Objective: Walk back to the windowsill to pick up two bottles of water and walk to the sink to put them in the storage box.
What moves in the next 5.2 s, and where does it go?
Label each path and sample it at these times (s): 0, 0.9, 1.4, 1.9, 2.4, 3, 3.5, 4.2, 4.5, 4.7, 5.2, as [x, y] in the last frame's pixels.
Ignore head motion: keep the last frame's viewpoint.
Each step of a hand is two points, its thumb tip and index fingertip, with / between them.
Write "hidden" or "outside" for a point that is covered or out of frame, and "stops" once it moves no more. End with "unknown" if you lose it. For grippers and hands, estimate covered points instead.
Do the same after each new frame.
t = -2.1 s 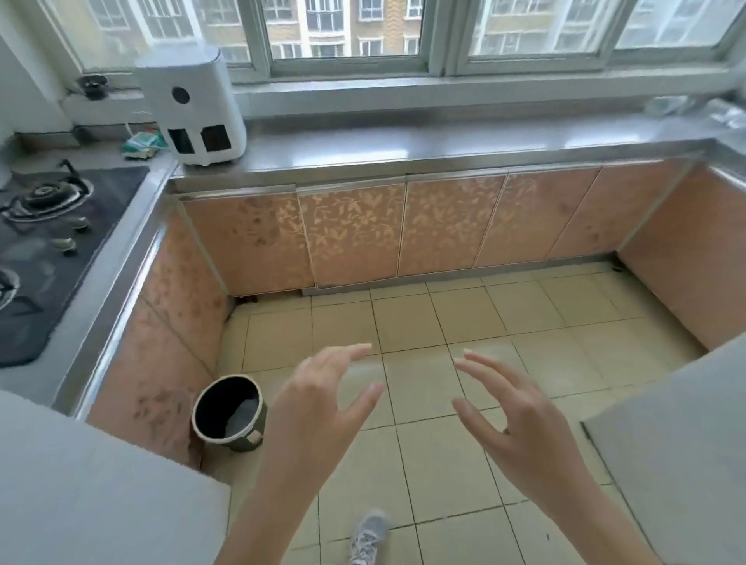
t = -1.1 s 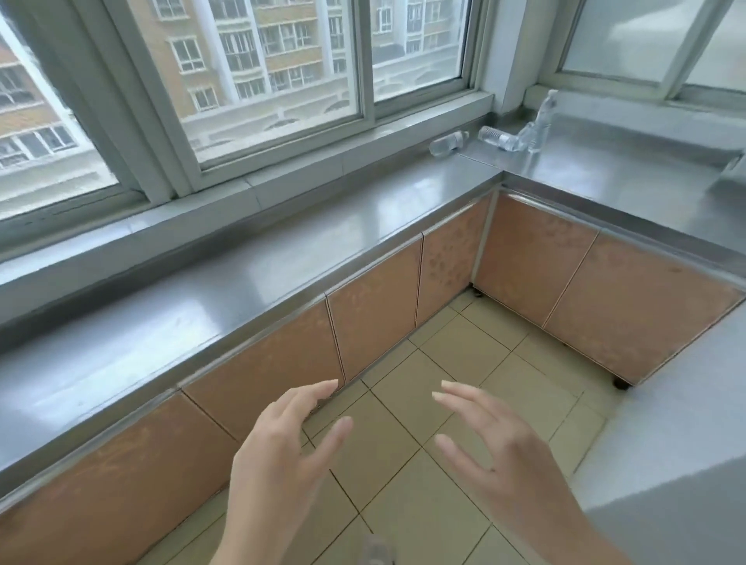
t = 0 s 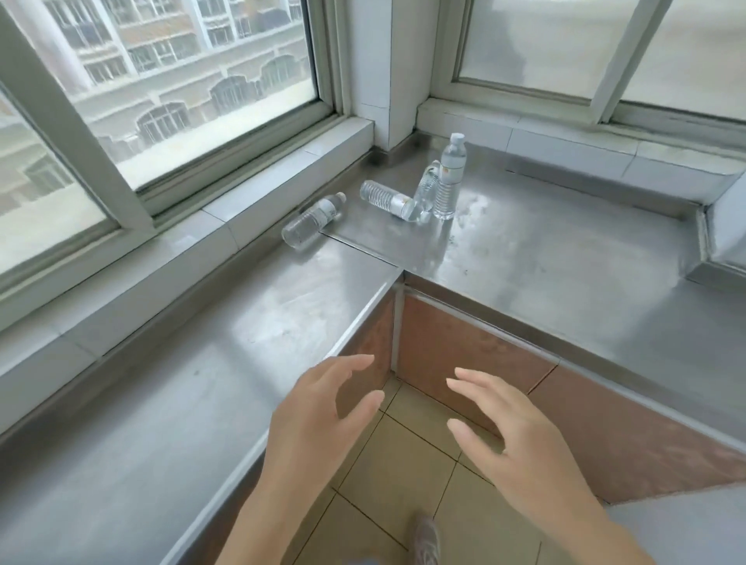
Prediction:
clear water bottle with white cap: [312, 221] [312, 221] [316, 223] [344, 191] [325, 216] [334, 221] [314, 219] [291, 272] [284, 421] outside hidden
clear water bottle with white cap: [390, 202] [390, 202] [390, 202] [386, 196] [379, 220] [376, 222] [355, 208] [312, 205] [275, 323] [259, 539] hidden
left hand: [382, 393]/[378, 361] [343, 201]/[336, 190] [339, 217]/[322, 199] [358, 182]/[342, 167] [336, 197]/[327, 195] [348, 206]/[335, 195] [327, 202]/[311, 191] [306, 241]/[239, 224] [297, 358]/[190, 400] outside unknown
right hand: [454, 427]/[442, 385] [380, 207]/[378, 199] [372, 203]/[368, 196] [384, 207]/[384, 186] [388, 221]/[359, 217] [358, 218]/[391, 207] [348, 215]/[363, 191] [324, 236]/[292, 176] [309, 352]/[220, 286] [315, 542]/[150, 515] unknown

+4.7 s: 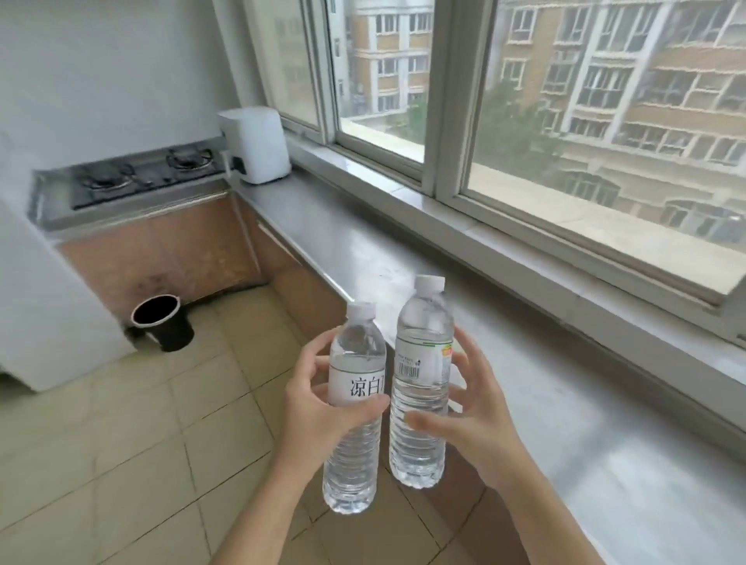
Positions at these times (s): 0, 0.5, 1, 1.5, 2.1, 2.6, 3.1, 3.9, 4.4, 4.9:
clear water bottle with white cap: [354, 410] outside outside outside outside outside outside outside outside outside
clear water bottle with white cap: [421, 383] [45, 380] outside outside outside outside outside outside outside outside
left hand: [389, 407]/[350, 333] [26, 407]/outside outside outside outside outside outside outside outside outside
right hand: [410, 424]/[444, 328] [53, 421]/[62, 321] outside outside outside outside outside outside outside outside

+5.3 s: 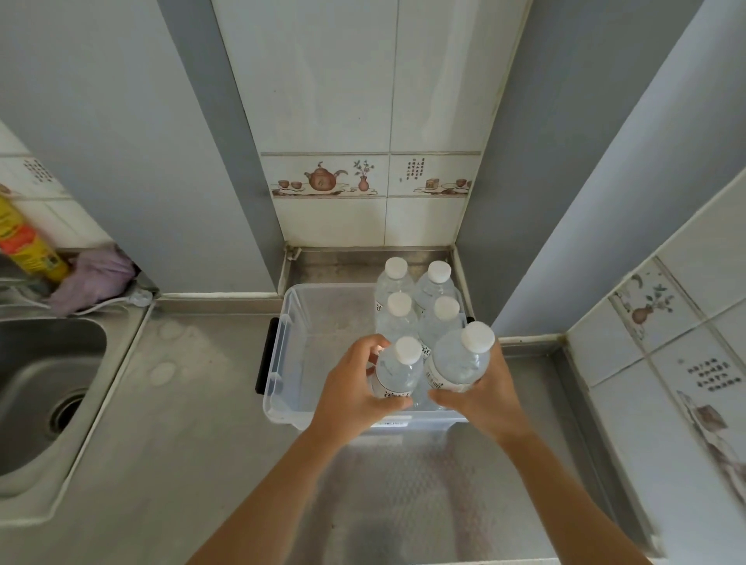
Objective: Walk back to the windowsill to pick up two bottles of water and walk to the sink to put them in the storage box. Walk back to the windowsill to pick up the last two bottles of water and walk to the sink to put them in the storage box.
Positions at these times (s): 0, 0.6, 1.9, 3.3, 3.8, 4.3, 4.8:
clear water bottle with white cap: [457, 365] [444, 376] [434, 373] [445, 380] stops
left hand: [413, 401]/[389, 346] [414, 390]/[382, 340] [417, 376]/[397, 341] [412, 407]/[393, 347] [405, 417]/[379, 360] [371, 542]/[371, 473] outside
right hand: [431, 397]/[457, 339] [427, 402]/[439, 361] [441, 366]/[463, 338] [437, 402]/[455, 354] [453, 414]/[467, 364] outside/[539, 524] outside

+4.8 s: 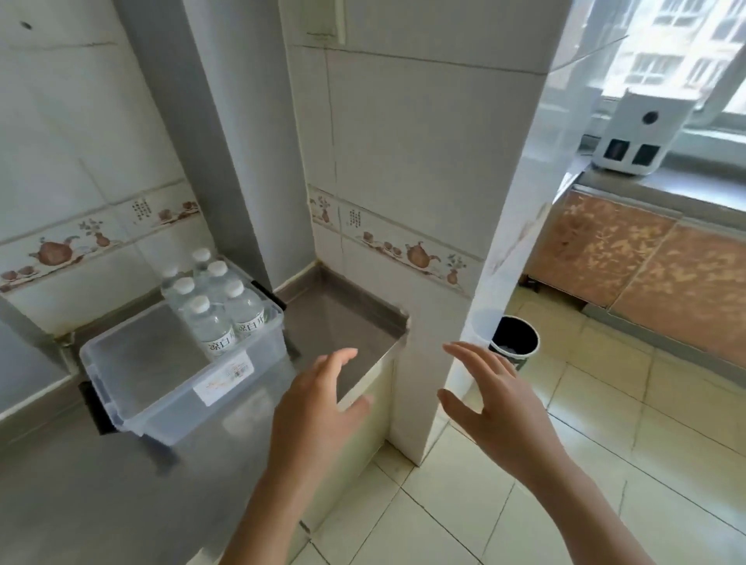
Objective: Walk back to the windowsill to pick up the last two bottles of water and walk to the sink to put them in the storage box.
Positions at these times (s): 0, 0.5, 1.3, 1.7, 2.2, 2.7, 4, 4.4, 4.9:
left hand: [372, 390]/[358, 344] [740, 408]/[730, 363] outside outside outside outside outside outside outside
right hand: [437, 389]/[442, 339] outside outside outside outside outside outside outside outside

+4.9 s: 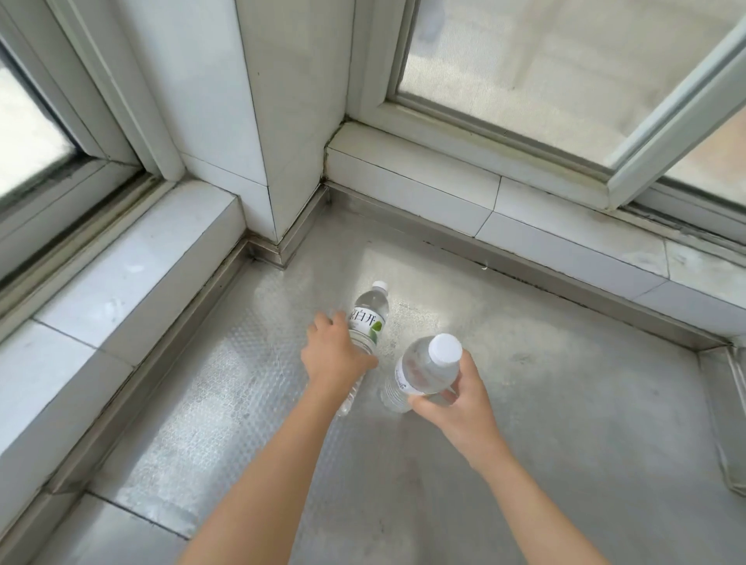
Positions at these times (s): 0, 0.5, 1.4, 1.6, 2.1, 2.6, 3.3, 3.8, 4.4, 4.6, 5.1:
clear water bottle with white cap: [361, 341] [382, 358] outside outside hidden hidden hidden hidden hidden hidden hidden
clear water bottle with white cap: [421, 373] [431, 372] [484, 542] outside hidden hidden hidden hidden hidden hidden hidden
left hand: [375, 358]/[342, 319] [400, 361]/[367, 343] outside/[347, 561] outside unknown
right hand: [411, 401]/[427, 354] [391, 393]/[433, 354] [519, 515]/[455, 500] outside unknown

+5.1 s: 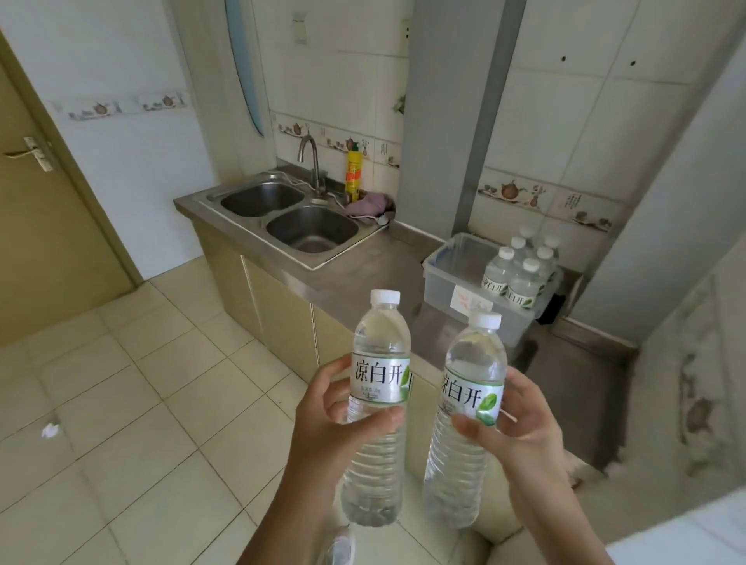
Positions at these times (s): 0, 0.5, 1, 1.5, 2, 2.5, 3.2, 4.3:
clear water bottle with white cap: [378, 410] [422, 235] [473, 199] [470, 221] [466, 230] [471, 233] [482, 249] [481, 257]
clear water bottle with white cap: [467, 419] [430, 161] [487, 132] [487, 155] [481, 176] [482, 164] stops
left hand: [406, 424]/[364, 357] [433, 245]/[420, 214] [481, 211]/[473, 181] [476, 230]/[471, 208] [471, 240]/[468, 218] [474, 245]/[475, 219] [484, 270]/[486, 249] [479, 281]/[478, 262]
right hand: [449, 436]/[486, 370] [461, 253]/[503, 232] [501, 194]/[536, 173] [494, 221]/[508, 199] [491, 241]/[492, 222] [500, 223]/[498, 208] [487, 233]/[489, 221] [485, 242]/[487, 230]

